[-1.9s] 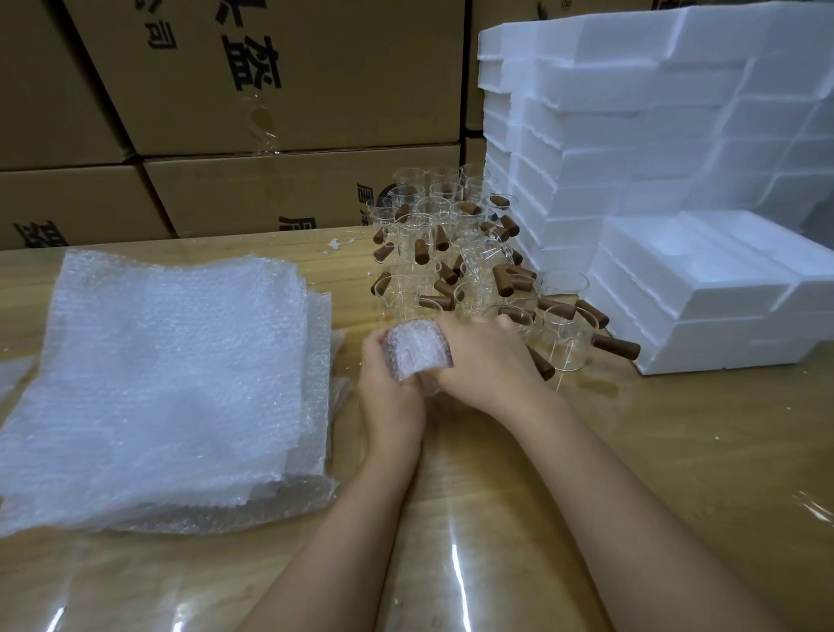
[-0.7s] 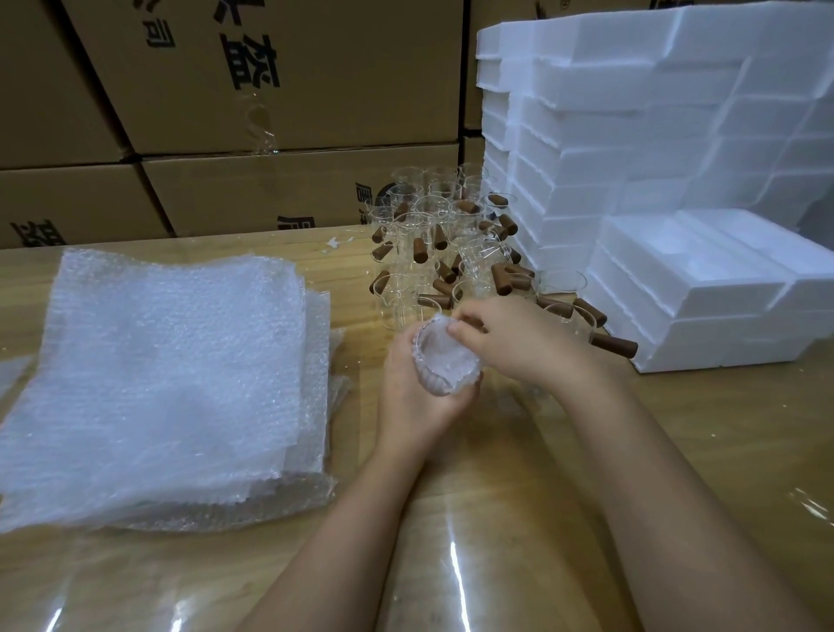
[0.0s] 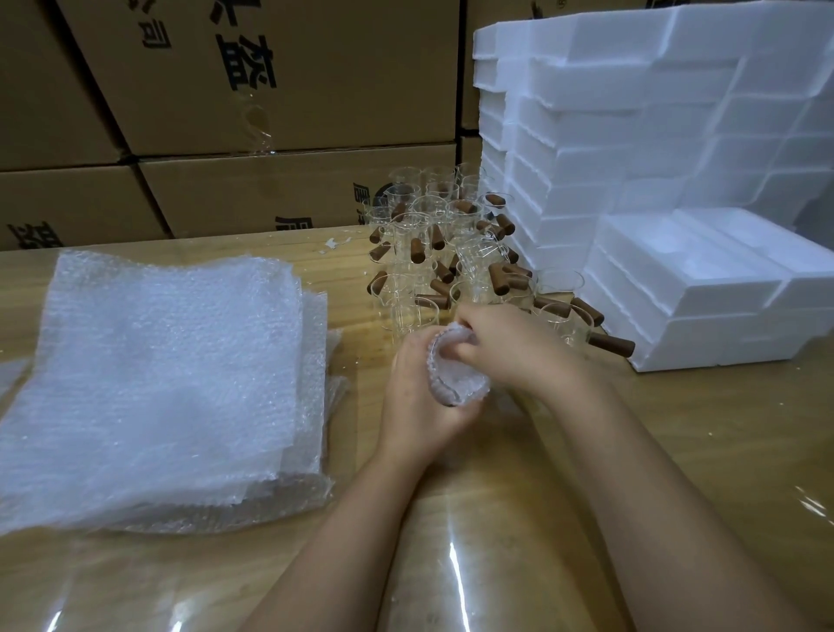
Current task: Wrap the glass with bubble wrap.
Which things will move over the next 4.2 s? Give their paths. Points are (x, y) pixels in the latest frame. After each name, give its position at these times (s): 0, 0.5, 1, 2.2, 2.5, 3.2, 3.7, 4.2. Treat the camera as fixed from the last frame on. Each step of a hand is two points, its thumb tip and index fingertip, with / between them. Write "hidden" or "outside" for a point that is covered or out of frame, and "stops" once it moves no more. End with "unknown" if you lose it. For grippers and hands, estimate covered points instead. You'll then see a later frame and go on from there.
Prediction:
bubble-wrapped glass cup: (456, 366) (449, 362) (451, 365) (454, 369) (450, 367) (429, 360) (423, 363) (437, 364)
left hand: (487, 378)/(465, 326) (483, 374)/(449, 321) (481, 374)/(449, 323) (500, 392)/(446, 334) (494, 387)/(441, 334) (459, 374)/(417, 317) (456, 378)/(406, 331) (466, 381)/(413, 316)
right hand: (441, 341)/(462, 341) (425, 356)/(441, 330) (434, 357)/(445, 348) (453, 387)/(449, 382) (430, 367)/(440, 371) (418, 326)/(424, 329) (429, 336)/(426, 345) (576, 228)/(560, 229)

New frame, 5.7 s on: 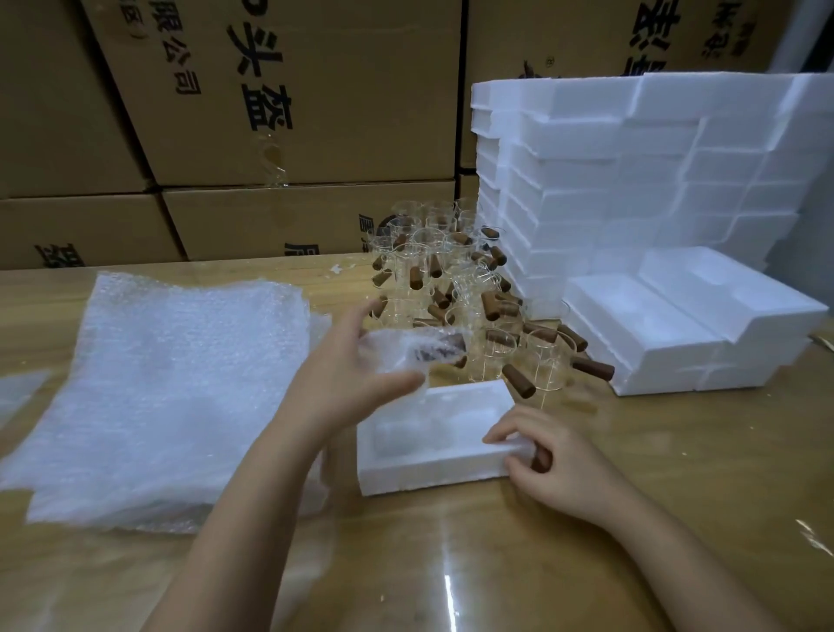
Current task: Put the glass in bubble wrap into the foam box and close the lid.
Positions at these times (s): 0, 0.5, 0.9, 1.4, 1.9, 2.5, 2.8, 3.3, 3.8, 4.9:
bubble-wrapped glass cup: (404, 351) (430, 388) (426, 398) (425, 409) (416, 406) (418, 394) (416, 393) (413, 402) stops
white foam box base: (440, 440) (452, 445) (460, 443) (465, 443) (450, 434) (462, 425) (462, 424) (464, 424) (457, 424) (443, 443)
white foam box lid: (639, 321) (639, 321) (639, 321) (639, 321) (639, 321) (639, 321) (639, 321) (639, 321) (639, 321) (477, 354)
left hand: (424, 370)/(384, 290) (447, 404)/(411, 356) (439, 408)/(406, 359) (439, 427)/(407, 365) (365, 362)/(378, 347) (437, 409)/(400, 343) (433, 406)/(396, 355) (441, 431)/(378, 349) (429, 450)/(373, 354) (391, 401)/(365, 349)
right hand: (510, 458)/(483, 447) (509, 459)/(489, 449) (508, 462)/(488, 451) (508, 462)/(490, 450) (510, 444)/(491, 435) (508, 438)/(488, 424) (505, 437)/(486, 423) (632, 373)/(637, 329) (664, 391)/(655, 330) (560, 364)/(564, 355)

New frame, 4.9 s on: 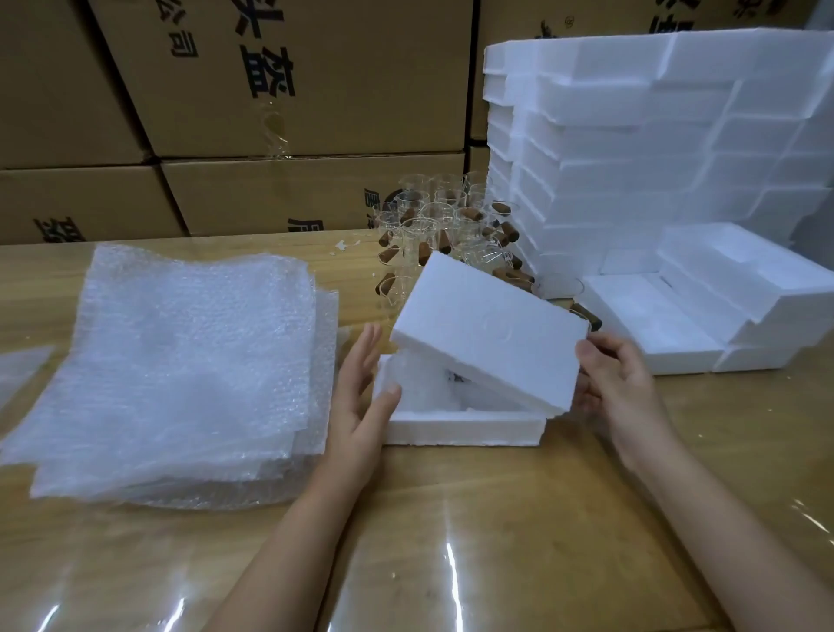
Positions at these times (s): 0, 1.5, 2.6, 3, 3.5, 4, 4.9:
white foam box lid: (489, 332) (456, 365) stops
left hand: (402, 378)/(374, 325) (357, 378)/(373, 348) (362, 385)/(384, 354) (366, 383)/(386, 354) (365, 382)/(382, 354) (392, 379)/(386, 351) (388, 375)/(388, 359)
right hand: (577, 342)/(580, 333) (539, 375)/(529, 344) (539, 391)/(531, 352) (541, 392)/(529, 351) (530, 411)/(527, 351) (517, 440)/(526, 351) (519, 434)/(525, 353)

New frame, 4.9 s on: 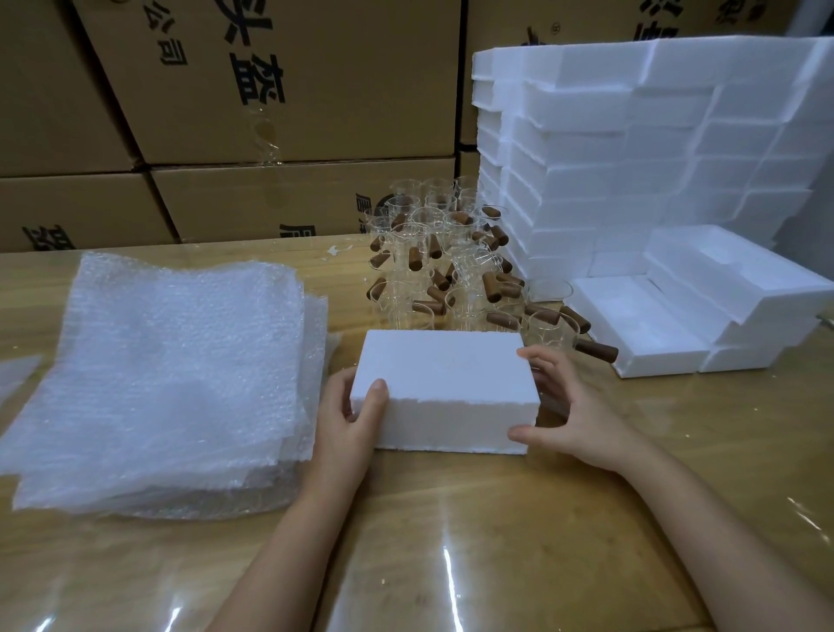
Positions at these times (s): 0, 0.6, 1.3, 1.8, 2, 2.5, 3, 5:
white foam box base: (450, 438) (442, 429) (437, 431) (438, 427) (439, 417) (394, 336) (342, 215) (314, 261)
white foam box lid: (446, 374) (443, 363) (441, 366) (441, 356) (442, 346) (410, 265) (317, 120) (309, 214)
left hand: (378, 380)/(377, 365) (368, 364)/(374, 343) (359, 364)/(374, 352) (353, 363)/(371, 356) (366, 368)/(368, 363) (403, 324)/(409, 324) (308, 170)/(316, 199) (300, 251)/(299, 220)
right hand: (508, 437)/(513, 357) (504, 440)/(524, 348) (500, 441)/(519, 350) (503, 431)/(526, 339) (502, 421)/(528, 334) (431, 370)/(503, 282) (372, 315)/(409, 246) unknown

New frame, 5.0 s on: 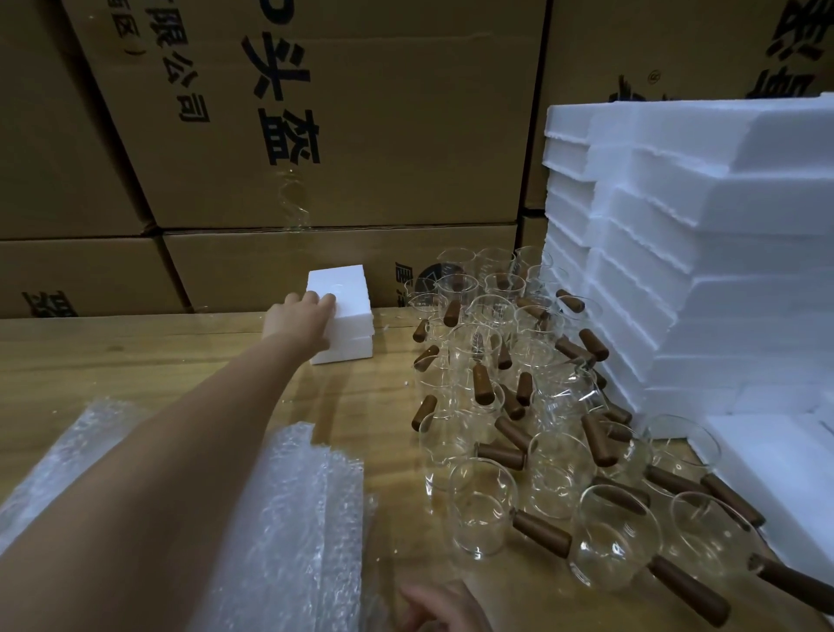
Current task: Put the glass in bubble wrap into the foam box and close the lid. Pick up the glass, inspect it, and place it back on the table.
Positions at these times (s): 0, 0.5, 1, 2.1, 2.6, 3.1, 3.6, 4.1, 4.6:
white foam box base: (343, 349) (340, 349) (337, 348) (327, 360) stops
glass cup with wooden handle: (568, 397) (568, 397) (568, 397) (568, 397) (568, 401) (579, 376) (498, 545) (500, 546) (510, 541)

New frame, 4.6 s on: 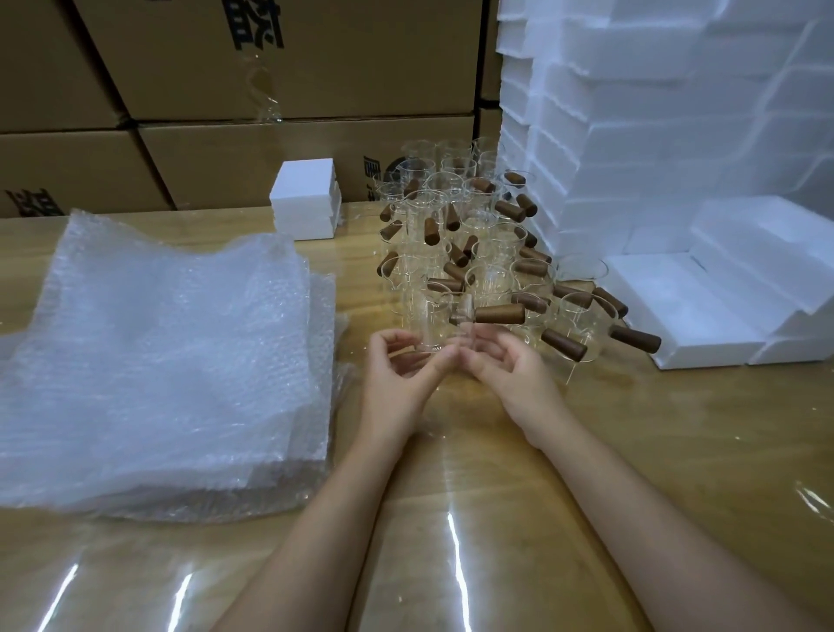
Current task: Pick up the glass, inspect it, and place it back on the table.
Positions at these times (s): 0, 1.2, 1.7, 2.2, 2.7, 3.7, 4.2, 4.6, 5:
glass cup with wooden handle: (444, 324) (461, 330) (446, 316) (446, 328) (440, 327) (440, 320) (438, 316) (441, 315) (447, 322)
left hand: (460, 352)/(418, 334) (456, 342)/(435, 338) (428, 338)/(432, 328) (458, 350)/(425, 310) (398, 323)/(436, 318) (408, 325)/(428, 320) (422, 337)/(411, 311) (423, 334)/(410, 308) (423, 338)/(413, 305)
right hand: (454, 357)/(462, 332) (470, 341)/(465, 321) (479, 332)/(461, 321) (460, 359)/(467, 312) (497, 324)/(482, 307) (515, 316)/(501, 300) (517, 313)/(497, 301) (513, 312)/(484, 311) (532, 303)/(491, 361)

